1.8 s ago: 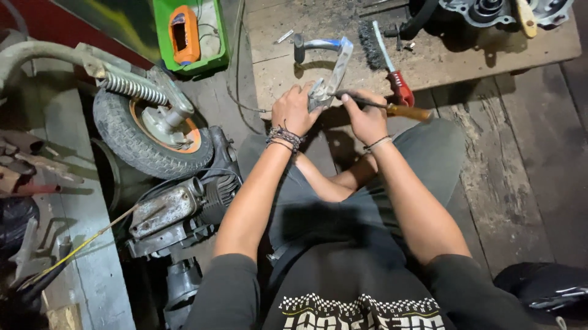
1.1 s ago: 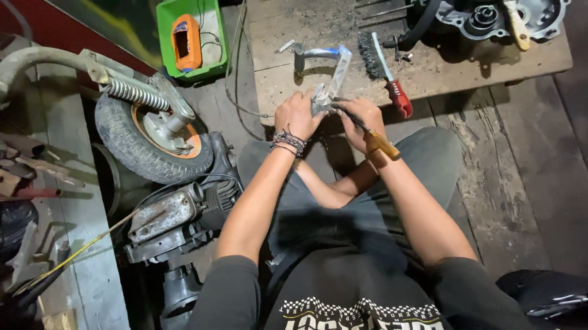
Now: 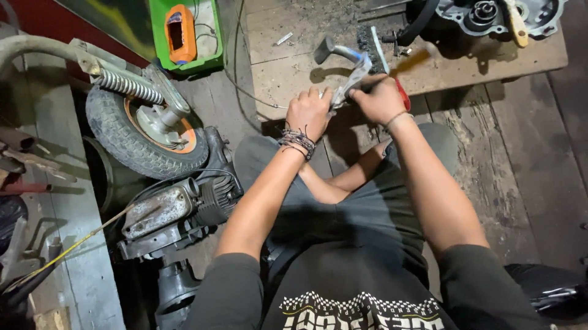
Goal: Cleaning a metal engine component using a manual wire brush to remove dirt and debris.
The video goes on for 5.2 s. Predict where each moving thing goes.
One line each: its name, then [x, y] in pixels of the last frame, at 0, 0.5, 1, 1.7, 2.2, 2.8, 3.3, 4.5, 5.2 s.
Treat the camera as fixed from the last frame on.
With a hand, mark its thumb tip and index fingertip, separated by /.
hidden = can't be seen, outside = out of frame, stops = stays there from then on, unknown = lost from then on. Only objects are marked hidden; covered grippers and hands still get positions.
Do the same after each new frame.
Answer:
silver metal pedal lever with blue end: [351, 81] [353, 81] [354, 81] [357, 88] [359, 90] [356, 84] [342, 80] [348, 82] [350, 104]
screwdriver with amber handle: [391, 72] [397, 86] [400, 81] [396, 74] [407, 104] [393, 102] [415, 127] [398, 128] [379, 115]
left hand: [328, 110]/[325, 89] [325, 108]/[327, 88] [322, 103]/[326, 90] [326, 102]/[333, 92] [322, 110]/[331, 94] [327, 113]/[325, 94] [325, 111]/[315, 93] [324, 115]/[316, 95] [327, 121]/[312, 97]
right hand: [356, 93]/[360, 90] [354, 100]/[356, 95] [358, 99]/[359, 94] [357, 96]/[359, 93] [361, 108]/[361, 102] [361, 102]/[354, 98] [369, 109]/[369, 105] [390, 83]/[382, 70] [366, 89]/[377, 82]

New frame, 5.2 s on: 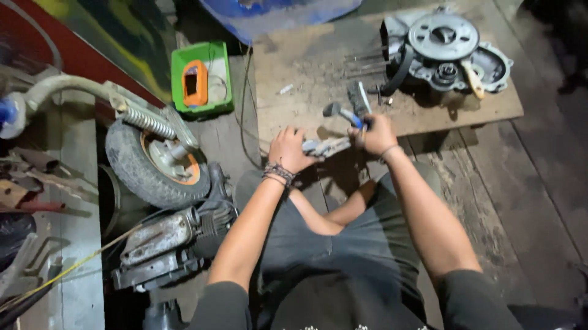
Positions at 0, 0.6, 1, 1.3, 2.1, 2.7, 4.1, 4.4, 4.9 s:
silver metal pedal lever with blue end: [336, 144] [325, 110] [327, 109] [321, 121] [315, 131] stops
screwdriver with amber handle: [362, 154] [353, 163] [351, 160] [345, 169] [361, 170] [333, 175] stops
left hand: [317, 158]/[302, 138] [312, 121]/[293, 104] [312, 124]/[292, 105] [305, 136]/[285, 120] [303, 150]/[278, 128] stops
right hand: [350, 132]/[359, 126] [349, 135]/[347, 130] [348, 127]/[348, 126] [339, 138]/[338, 136] [336, 145]/[332, 138] [317, 153]/[317, 146] stops

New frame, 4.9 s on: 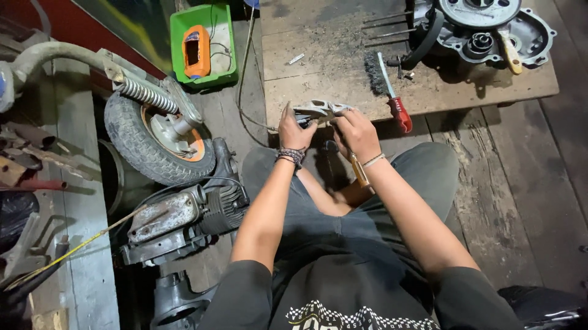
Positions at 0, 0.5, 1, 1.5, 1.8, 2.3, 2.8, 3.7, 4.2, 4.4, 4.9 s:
screwdriver with amber handle: [352, 155] [366, 129] [359, 150] [347, 149] [346, 120] [395, 108] [329, 132] [337, 152] [387, 125] [393, 122] [346, 159]
right hand: [334, 125]/[333, 119] [343, 115]/[340, 113] [338, 127]/[336, 120] [333, 119]/[334, 117] [339, 116]/[339, 109] [347, 105]/[349, 103] [326, 117]/[332, 114] [329, 117]/[331, 119] [350, 110]/[347, 107] [357, 110]/[358, 106] [327, 124]/[324, 120]

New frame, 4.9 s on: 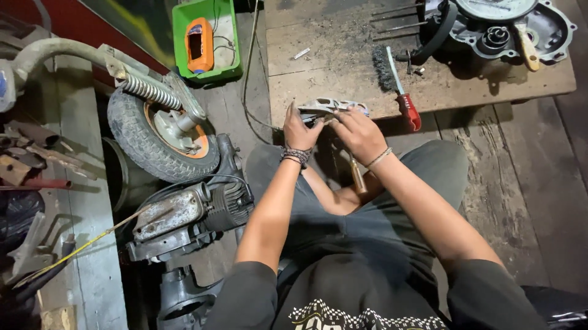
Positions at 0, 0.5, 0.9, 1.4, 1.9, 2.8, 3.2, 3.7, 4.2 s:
screwdriver with amber handle: [352, 159] [358, 161] [359, 161] [361, 163] [360, 166] [356, 165] [364, 163] [351, 148] [392, 82]
right hand: [333, 123]/[330, 119] [338, 128]/[333, 122] [341, 131]/[332, 120] [342, 133]/[333, 123] [341, 131]/[335, 123] [340, 127]/[335, 123] [343, 129]/[339, 125] [335, 117]/[340, 119] [348, 97]/[353, 99]

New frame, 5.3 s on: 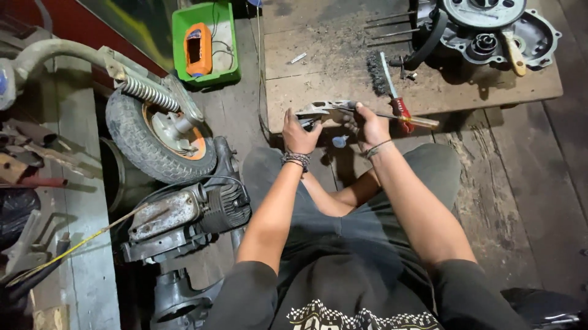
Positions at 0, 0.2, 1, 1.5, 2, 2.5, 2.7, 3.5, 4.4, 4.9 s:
screwdriver with amber handle: [397, 117] [382, 136] [340, 145] [374, 141] [336, 151] [381, 137] [371, 142] [375, 96] [394, 127] [386, 132]
right hand: [359, 107]/[362, 105] [347, 114]/[345, 108] [330, 115]/[326, 114] [346, 115]/[344, 111] [327, 115]/[326, 113] [347, 116]/[343, 111] [341, 117]/[338, 115] [341, 103]/[343, 102] [350, 109]/[350, 107] [353, 114]/[351, 111]

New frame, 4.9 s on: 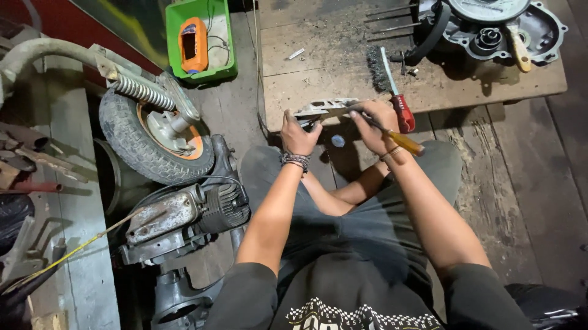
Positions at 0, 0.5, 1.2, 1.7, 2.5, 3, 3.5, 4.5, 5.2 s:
screwdriver with amber handle: [386, 131] [382, 118] [405, 109] [379, 97] [394, 117] [364, 57] [389, 115] [381, 131] [371, 79]
right hand: [352, 113]/[349, 110] [349, 110]/[348, 107] [362, 102]/[365, 101] [351, 96]/[351, 99] [352, 107]/[352, 105] [339, 90]/[353, 85] [348, 106]/[350, 103] [349, 112]/[346, 110] [345, 95]/[348, 96]

